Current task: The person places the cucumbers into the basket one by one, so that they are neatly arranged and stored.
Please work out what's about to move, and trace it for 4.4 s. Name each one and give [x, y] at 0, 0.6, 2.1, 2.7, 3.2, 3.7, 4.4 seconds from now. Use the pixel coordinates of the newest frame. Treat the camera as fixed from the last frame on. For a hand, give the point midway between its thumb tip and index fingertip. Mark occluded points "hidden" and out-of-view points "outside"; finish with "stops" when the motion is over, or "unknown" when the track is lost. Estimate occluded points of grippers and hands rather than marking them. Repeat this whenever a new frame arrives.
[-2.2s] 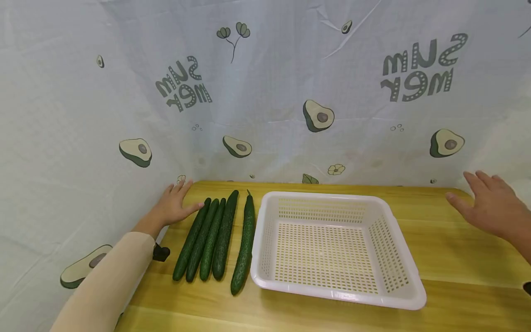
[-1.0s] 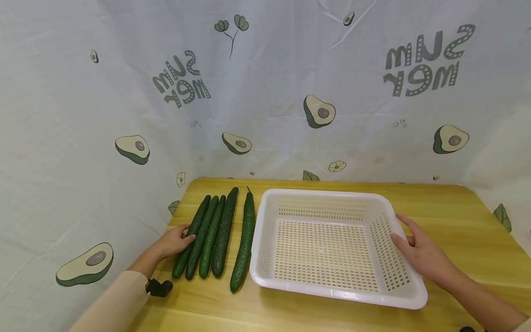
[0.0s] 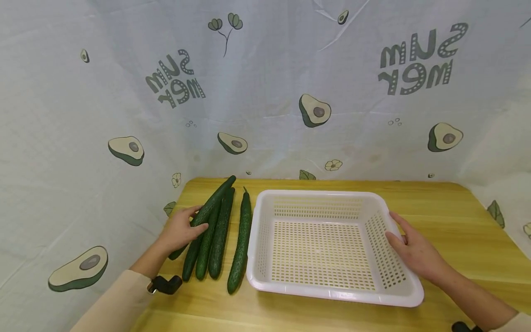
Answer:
dark green cucumber: [202, 216] [261, 210] [324, 277] stops
left hand: [213, 216] [262, 218] [322, 277] [322, 276] [297, 235] [230, 220] [203, 236]

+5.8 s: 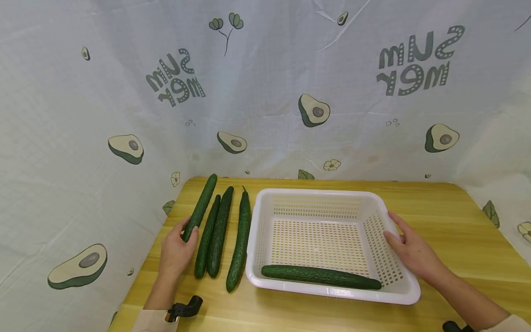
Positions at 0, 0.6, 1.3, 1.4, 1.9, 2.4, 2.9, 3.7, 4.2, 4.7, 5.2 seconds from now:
dark green cucumber: [197, 214] [225, 211] [273, 221] [282, 223] [318, 247] [321, 257] [323, 261] [321, 260] stops
left hand: [201, 223] [228, 222] [270, 233] [276, 234] [311, 252] [320, 260] [317, 261] [311, 259] [316, 249] [285, 226] [225, 231]

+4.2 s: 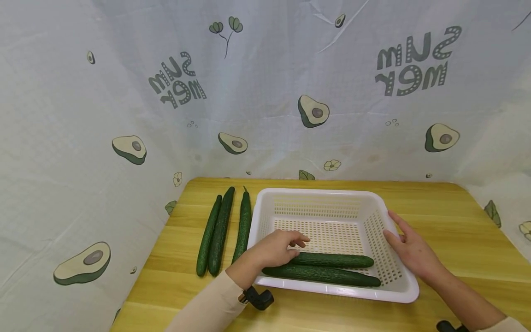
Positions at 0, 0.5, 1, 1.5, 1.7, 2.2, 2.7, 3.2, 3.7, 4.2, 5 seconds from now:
slim green cucumber: [208, 235] [208, 235] [208, 235] [201, 231] [196, 231] [191, 232] [189, 228] [203, 209] [234, 202] [272, 211] [313, 226]
left hand: [316, 248] [285, 225] [226, 230] [208, 235] [203, 239] [195, 244] [193, 236] [206, 223] [235, 218] [264, 224] [308, 227]

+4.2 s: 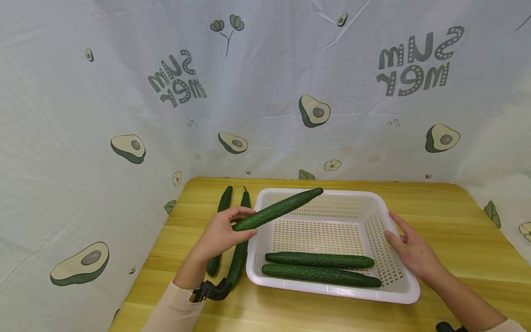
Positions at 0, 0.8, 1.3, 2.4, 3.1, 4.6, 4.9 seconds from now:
slim green cucumber: [273, 211] [315, 227] [325, 239] [320, 246] stops
thick dark green cucumber: [218, 231] [218, 231] [218, 231] [218, 231] [218, 231] [209, 228] [207, 228]
left hand: [266, 224] [310, 228] [322, 238] [311, 246] [288, 213] [221, 238] [214, 238]

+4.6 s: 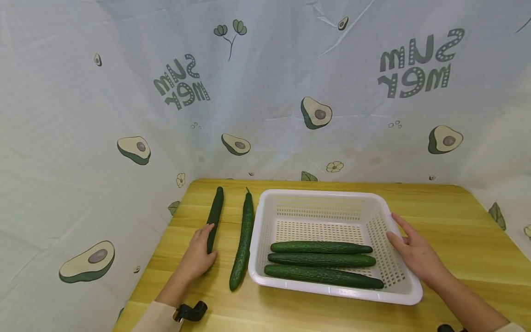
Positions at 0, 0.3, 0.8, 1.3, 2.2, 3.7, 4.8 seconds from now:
thick dark green cucumber: [212, 228] [210, 228] [208, 226] [207, 222] [238, 204] [313, 231] [316, 226]
left hand: [224, 238] [216, 238] [210, 237] [209, 233] [232, 223] [304, 232] [306, 222]

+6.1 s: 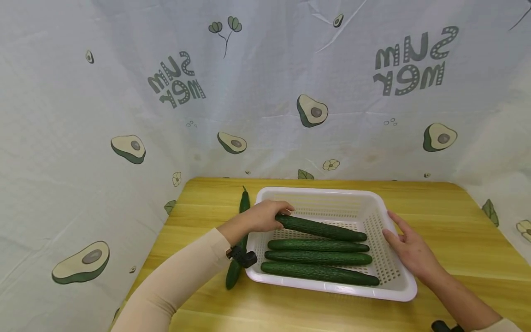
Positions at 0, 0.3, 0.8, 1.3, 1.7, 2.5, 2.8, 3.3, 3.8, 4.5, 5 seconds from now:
long cucumber with stem: [241, 239] [241, 239] [241, 239] [241, 239] [241, 237] [229, 234] [227, 231] [233, 207] [260, 196] [311, 206] [308, 208]
left hand: [299, 220] [291, 216] [256, 216] [250, 238] [249, 248] [237, 240] [235, 234] [237, 221] [253, 211] [294, 210] [300, 207]

